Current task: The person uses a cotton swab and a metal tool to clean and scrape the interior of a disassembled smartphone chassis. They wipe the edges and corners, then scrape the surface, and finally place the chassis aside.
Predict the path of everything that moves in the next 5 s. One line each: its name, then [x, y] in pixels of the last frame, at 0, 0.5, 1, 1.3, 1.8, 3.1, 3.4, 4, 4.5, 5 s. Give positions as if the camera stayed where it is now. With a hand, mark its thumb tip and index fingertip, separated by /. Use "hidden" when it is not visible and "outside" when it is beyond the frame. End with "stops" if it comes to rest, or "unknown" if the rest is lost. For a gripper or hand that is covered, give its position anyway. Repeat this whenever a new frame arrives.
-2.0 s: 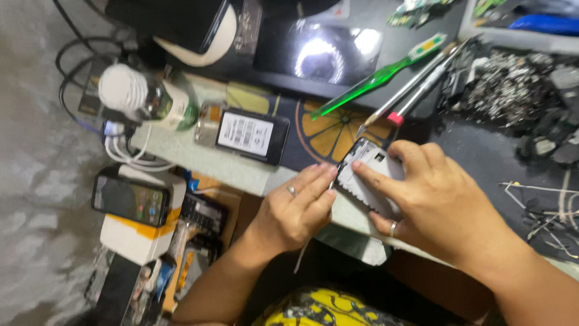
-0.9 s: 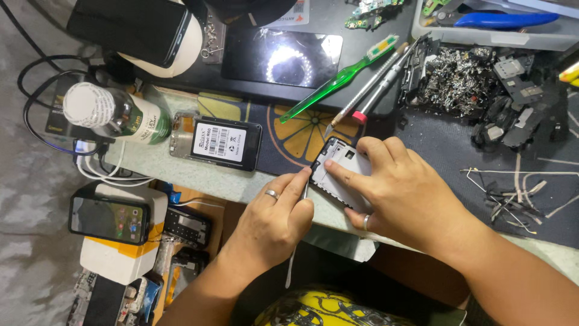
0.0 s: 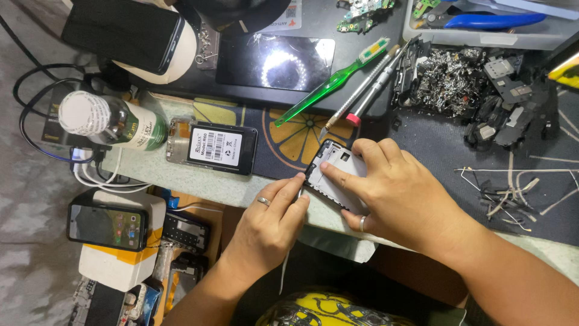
thin metal spudger: [291, 237] [291, 239] [299, 235] [301, 235] [310, 229] [291, 234] [293, 235] [302, 223] [301, 225] [301, 228]
left hand: [300, 209]/[302, 192] [299, 212]/[304, 196] [305, 209]/[307, 190] [304, 209]/[305, 194] [310, 203]/[309, 190] [302, 199]/[301, 187] [301, 200]/[301, 188] [306, 192]/[306, 178] [308, 196]/[306, 182] [309, 197]/[305, 186]

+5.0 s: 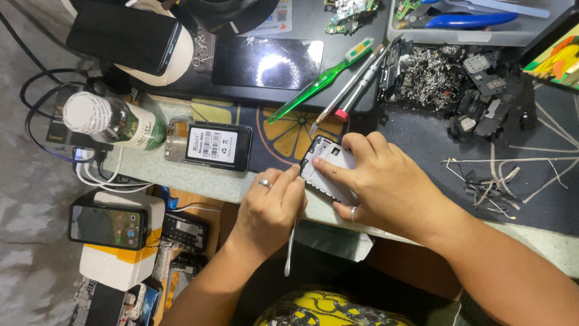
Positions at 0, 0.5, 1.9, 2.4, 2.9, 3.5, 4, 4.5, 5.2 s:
thin metal spudger: [295, 220] [302, 207] [310, 193] [308, 191] [305, 197] [304, 206] [300, 196] [286, 200] [286, 200]
left hand: [301, 191]/[298, 179] [311, 177]/[307, 166] [318, 162]/[314, 156] [319, 163]/[314, 156] [316, 166]/[312, 160] [314, 174]/[310, 168] [312, 168]/[309, 161] [305, 170]/[301, 167] [307, 169]/[301, 164]
right hand: [340, 206]/[317, 163] [341, 206]/[317, 163] [342, 204]/[321, 163] [344, 203]/[325, 163] [344, 204]/[322, 163] [345, 207]/[320, 164] [344, 209]/[321, 166] [344, 212]/[319, 166] [351, 212]/[317, 172]

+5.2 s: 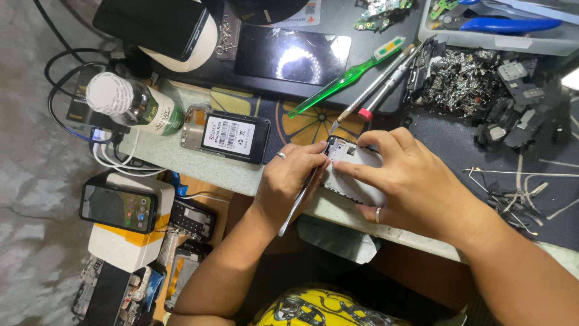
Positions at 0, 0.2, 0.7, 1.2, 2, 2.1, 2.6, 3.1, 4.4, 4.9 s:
smartphone chassis with silver plate: [362, 177] [363, 179] [363, 178] [364, 178] [363, 177] [363, 178] [362, 177] [361, 179] [362, 176] [378, 172]
thin metal spudger: [303, 192] [308, 193] [312, 193] [314, 193] [318, 192] [317, 192] [308, 188] [305, 186] [268, 176] [249, 173]
left hand: [326, 163]/[321, 157] [326, 164]/[323, 159] [326, 164]/[325, 156] [328, 165]/[328, 157] [325, 167]/[327, 158] [325, 167]/[327, 158] [324, 165]/[325, 158] [319, 167]/[323, 157] [308, 154]/[295, 149] [280, 145]/[276, 135]
right hand: [366, 209]/[336, 167] [364, 209]/[336, 169] [360, 209]/[336, 167] [360, 210]/[335, 167] [361, 209]/[336, 168] [361, 208]/[334, 167] [362, 210]/[336, 169] [361, 209]/[337, 169] [366, 211]/[335, 168] [334, 218]/[315, 178]

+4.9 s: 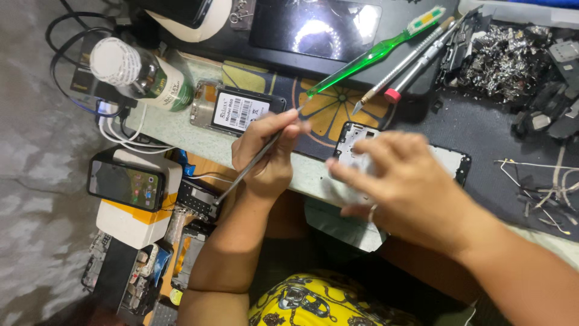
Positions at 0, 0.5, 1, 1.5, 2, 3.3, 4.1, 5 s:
smartphone chassis with silver plate: [401, 161] [401, 161] [401, 161] [401, 161] [379, 159] [378, 163] [374, 169] [395, 171]
thin metal spudger: [260, 156] [277, 159] [356, 219] [341, 211] [309, 182] [321, 181] [372, 119] outside
metal craft knife: [404, 64] [404, 64] [404, 64] [404, 64] [404, 64] [404, 64] [404, 64] [416, 41]
left hand: [295, 126]/[290, 114] [310, 129]/[303, 119] [364, 192]/[356, 183] [365, 161]/[365, 156] [333, 147]/[334, 139] [336, 152]/[338, 144] [340, 132]/[332, 129] [379, 79]/[401, 48]
right hand: [348, 207]/[331, 164] [341, 215]/[332, 202] [336, 240]/[331, 221] [360, 204]/[362, 197] [362, 190]/[353, 141] [360, 188]/[352, 142] [352, 191]/[359, 141] [554, 61]/[524, 73]

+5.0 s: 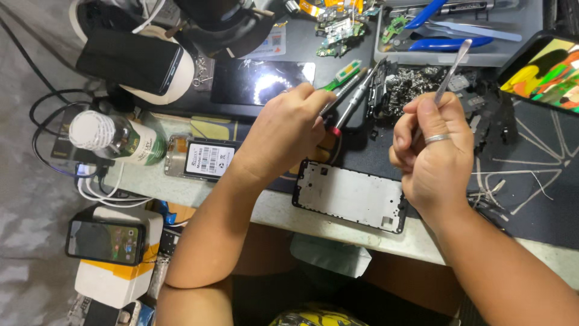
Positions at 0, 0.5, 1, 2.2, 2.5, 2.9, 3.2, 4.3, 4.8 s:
smartphone chassis with silver plate: [350, 197] [350, 197] [350, 197] [350, 197] [351, 197] [334, 191] stops
thin metal spudger: [441, 92] [439, 88] [335, 128] [319, 91] stops
metal craft knife: [342, 93] [341, 83] [280, 120] [281, 122] [246, 122] [247, 145] [245, 214] [283, 240] [282, 243]
left hand: [320, 123]/[332, 99] [308, 120]/[321, 89] [283, 112]/[275, 101] [286, 110]/[277, 104] [269, 107]/[275, 96] [291, 124]/[281, 101] [280, 180]/[272, 169] [293, 203]/[286, 200] [291, 215]/[290, 200]
right hand: [435, 101]/[419, 111] [429, 102]/[411, 94] [360, 132]/[333, 114] [348, 123]/[335, 112] [331, 218]/[313, 190] [324, 220]/[302, 185] [323, 219]/[308, 188] [322, 215]/[312, 184] [322, 214]/[312, 184]

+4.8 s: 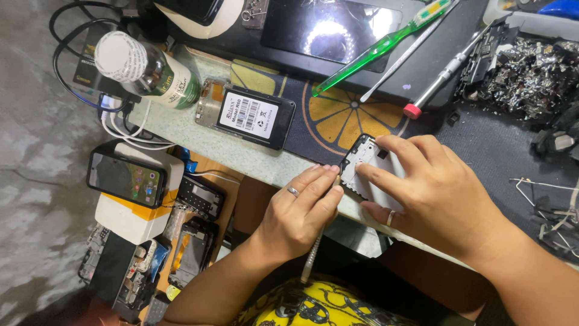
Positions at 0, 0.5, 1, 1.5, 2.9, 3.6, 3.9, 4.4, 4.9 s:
metal craft knife: [320, 231] [319, 230] [321, 230] [327, 222] [331, 214] [328, 217] [341, 200] [329, 213] [334, 214]
left hand: [334, 199]/[337, 184] [332, 206]/[337, 188] [332, 203]/[338, 186] [338, 197]/[342, 183] [344, 191]/[346, 175] [344, 190]/[347, 174] [351, 179]/[355, 162] [344, 182]/[348, 168] [347, 183]/[350, 166]

